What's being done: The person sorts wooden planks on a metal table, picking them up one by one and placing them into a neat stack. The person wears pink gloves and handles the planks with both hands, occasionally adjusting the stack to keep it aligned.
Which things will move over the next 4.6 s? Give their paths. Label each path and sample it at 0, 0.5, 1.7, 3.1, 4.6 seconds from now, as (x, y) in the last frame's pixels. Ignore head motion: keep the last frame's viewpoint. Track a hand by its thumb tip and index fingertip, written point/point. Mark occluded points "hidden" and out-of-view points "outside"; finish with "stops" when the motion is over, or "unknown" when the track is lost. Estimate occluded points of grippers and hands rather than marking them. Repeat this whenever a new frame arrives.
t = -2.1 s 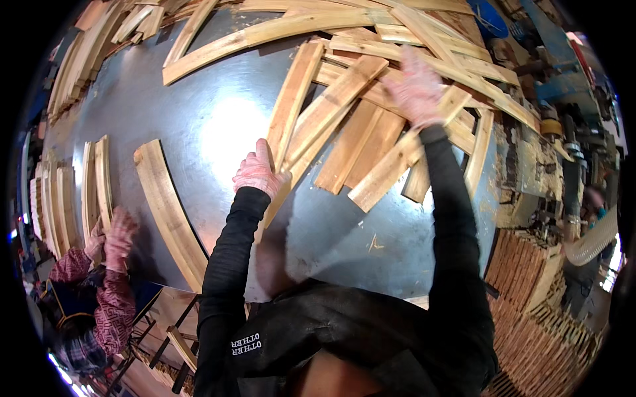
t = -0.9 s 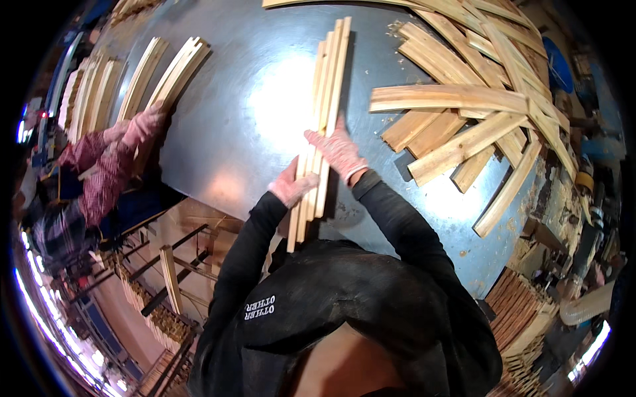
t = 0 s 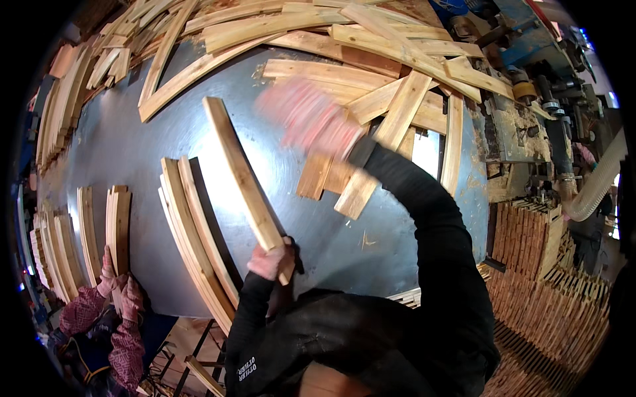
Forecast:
tan wooden plank: (246, 187) (198, 218) (163, 208) (163, 208) hidden
yellowish wooden plank: (409, 55) (366, 103) (197, 207) (163, 208) (163, 208)
knotty wooden plank: hidden hidden (361, 156) (255, 194) (160, 234)
light wooden plank: (388, 139) (388, 139) (388, 139) (388, 139) (214, 221)
left hand: (283, 248)/(282, 240) (222, 276)/(204, 273) (228, 289)/(218, 275) (221, 252)/(202, 241) (252, 252)/(227, 223)
right hand: (289, 130)/(280, 100) (366, 109)/(355, 90) (398, 148)/(369, 118) (240, 212)/(221, 202) (121, 166)/(131, 154)

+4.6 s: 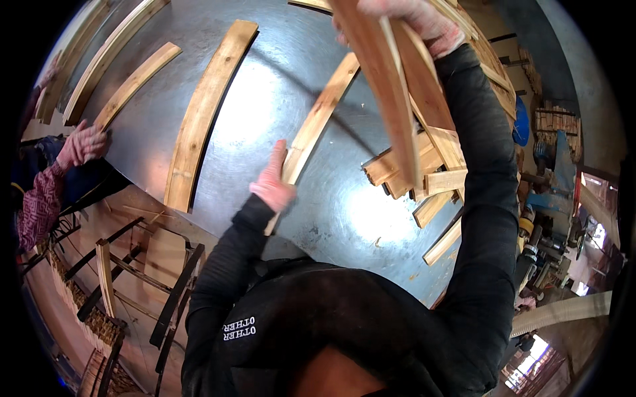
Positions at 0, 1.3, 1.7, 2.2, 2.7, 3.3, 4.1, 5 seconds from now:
stack of wooden planks: hidden (285, 144) (253, 141) (267, 129) (263, 127) (249, 119) (202, 109) (112, 53)
pale wooden plank: hidden hidden (378, 59) (393, 72) (347, 113) (343, 139) (254, 113) (268, 116)
golden wooden plank: hidden (308, 36) (492, 158) (492, 158) (492, 158) hidden hidden hidden
bunch of knotty wooden planks: hidden hidden hidden hidden hidden hidden (490, 202) (347, 150)
left hand: (287, 185)/(282, 143) (301, 209)/(296, 185) (286, 179)/(281, 167) (312, 169)/(306, 156) (300, 162)/(302, 158) (267, 158)/(224, 125) (210, 190)/(192, 147) (346, 180)/(342, 173)
right hand: (359, 16)/(335, 14) (322, 35)/(325, 12) (383, 7)/(401, 10) (392, 92)/(422, 82) (330, 161)/(348, 140) (329, 147)/(352, 128) (459, 184)/(487, 180) (451, 134)/(463, 120)

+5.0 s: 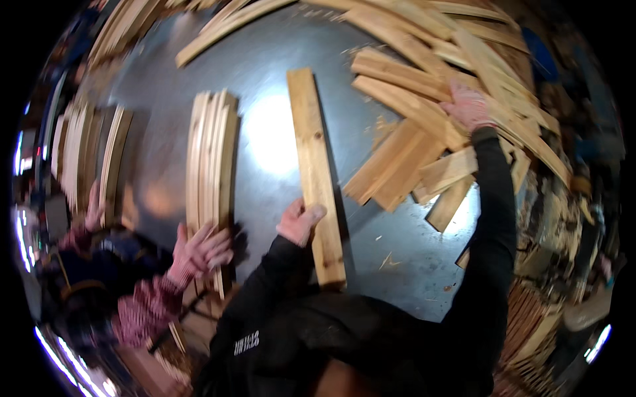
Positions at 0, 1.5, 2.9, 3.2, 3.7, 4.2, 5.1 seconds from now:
bunch of knotty wooden planks: (316, 177) (320, 176) (315, 199) (282, 198) (206, 182) (207, 174) (109, 163)
smooth wooden plank: hidden hidden hidden hidden (336, 173) (312, 165) (306, 95)
left hand: (321, 208)/(322, 200) (319, 202)/(318, 194) (320, 210)/(317, 197) (265, 196)/(279, 192) (223, 216)/(198, 200) (221, 228)/(187, 209) (309, 210)/(302, 178)
right hand: (442, 103)/(449, 79) (494, 127)/(488, 95) (321, 143)/(321, 131) (291, 129)/(302, 119) (240, 203)/(263, 189) (310, 177)/(315, 136) (302, 32)/(294, 36)

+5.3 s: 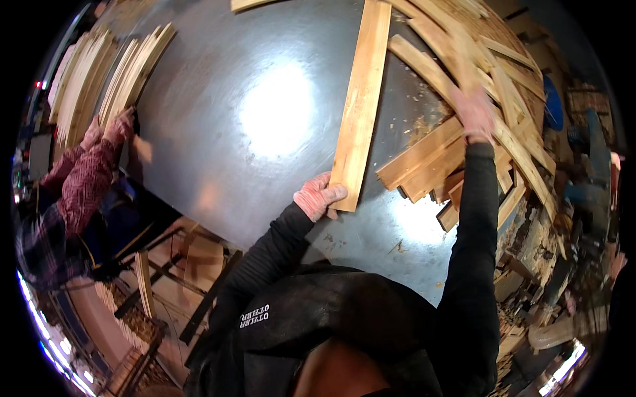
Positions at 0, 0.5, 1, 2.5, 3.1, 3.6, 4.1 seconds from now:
smooth wooden plank: (362, 104) (249, 100) (184, 78) stops
bunch of reddish wooden planks: hidden hidden (392, 138) (320, 142) (319, 138) (319, 138) (311, 136)
wide yellowish wooden plank: hidden hidden hidden (425, 101) (252, 80) (179, 83) (179, 83)
brown wooden plank: hidden hidden hidden (412, 104) (421, 119) (398, 130) (326, 146)
left hand: (345, 188)/(350, 181) (249, 166)/(251, 169) (243, 140)/(226, 124) (328, 167)/(310, 154) (247, 141)/(242, 129) (288, 148)/(266, 136) (309, 153)/(280, 134)
right hand: (454, 91)/(470, 89) (447, 160)/(464, 134) (389, 140)/(381, 133) (416, 69)/(423, 62) (430, 154)/(445, 124) (396, 121)/(395, 116) (313, 151)/(321, 136)

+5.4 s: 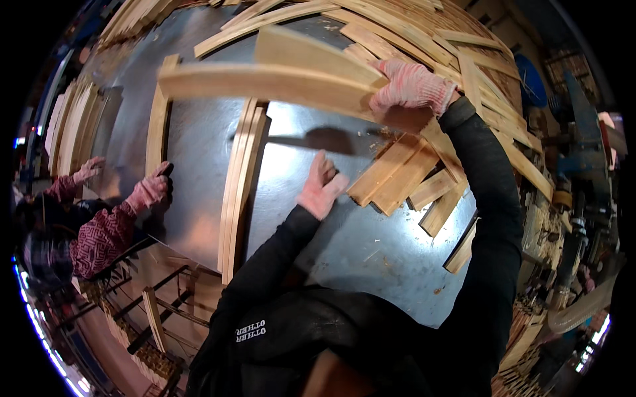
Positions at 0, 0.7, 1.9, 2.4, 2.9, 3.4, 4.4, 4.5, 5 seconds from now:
bunch of light wooden planks: (303, 84) (330, 171) (311, 188) (187, 115) (194, 149) stops
long knotty wooden plank: hidden hidden (329, 206) (291, 184) stops
tan wooden plank: hidden hidden hidden (432, 107) (394, 93) (318, 159) (200, 137) stops
tan wooden plank: hidden hidden hidden hidden hidden hidden (383, 184) (352, 170) (299, 145)
left hand: (342, 183)/(321, 156) (317, 193)/(325, 197) (314, 201)/(316, 182) (182, 199)/(171, 194) (240, 215)/(224, 199) (331, 219)/(327, 208) (228, 218)/(201, 195) (288, 229)/(282, 202) (308, 207)/(296, 196)
right hand: (373, 100)/(359, 71) (326, 149)/(353, 125) (323, 246)/(332, 228) (412, 146)/(431, 113) (428, 143)/(439, 128) (380, 191)/(405, 161) (393, 211)/(400, 193) (375, 201)/(374, 187) (381, 163)/(392, 141)

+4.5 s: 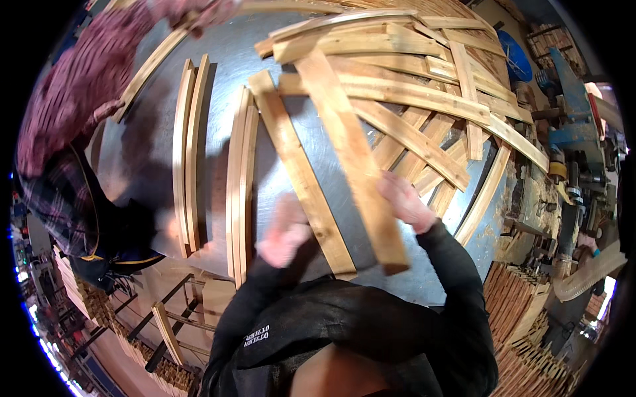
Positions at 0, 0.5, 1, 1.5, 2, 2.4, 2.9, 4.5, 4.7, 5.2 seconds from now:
tan wooden plank: (353, 159) (296, 139) hidden hidden hidden hidden hidden hidden hidden hidden
orange-brown wooden plank: hidden (364, 140) (349, 130) (355, 127) (358, 184) (378, 179) (353, 165) hidden hidden hidden
bunch of whitish wooden planks: (343, 20) (343, 20) (348, 16) (344, 44) (341, 140) (300, 187) (210, 199) hidden hidden hidden
bunch of tan wooden planks: hidden hidden hidden hidden hidden hidden hidden (191, 185) (183, 196) (169, 187)
yellow knotty wooden plank: hidden (374, 71) (374, 71) (374, 71) (374, 71) (374, 71) (374, 71) (181, 73) (182, 80) (166, 118)
left hand: (295, 225)/(286, 198) (312, 200)/(298, 190) (309, 43)/(285, 26) (308, 81)/(287, 74) (309, 183)/(326, 181) (301, 226)/(314, 220) (224, 230)/(256, 224) (226, 235)/(207, 227) (218, 248)/(203, 236) (200, 241)/(183, 234)
right hand: (379, 188)/(376, 173) (380, 149)/(389, 127) (371, 173)/(387, 147) (376, 169)/(391, 151) (313, 195)/(348, 145) (361, 172)/(391, 142) (335, 158)/(368, 124) (167, 113)/(186, 80) (169, 110)/(189, 80) (167, 155)/(183, 119)

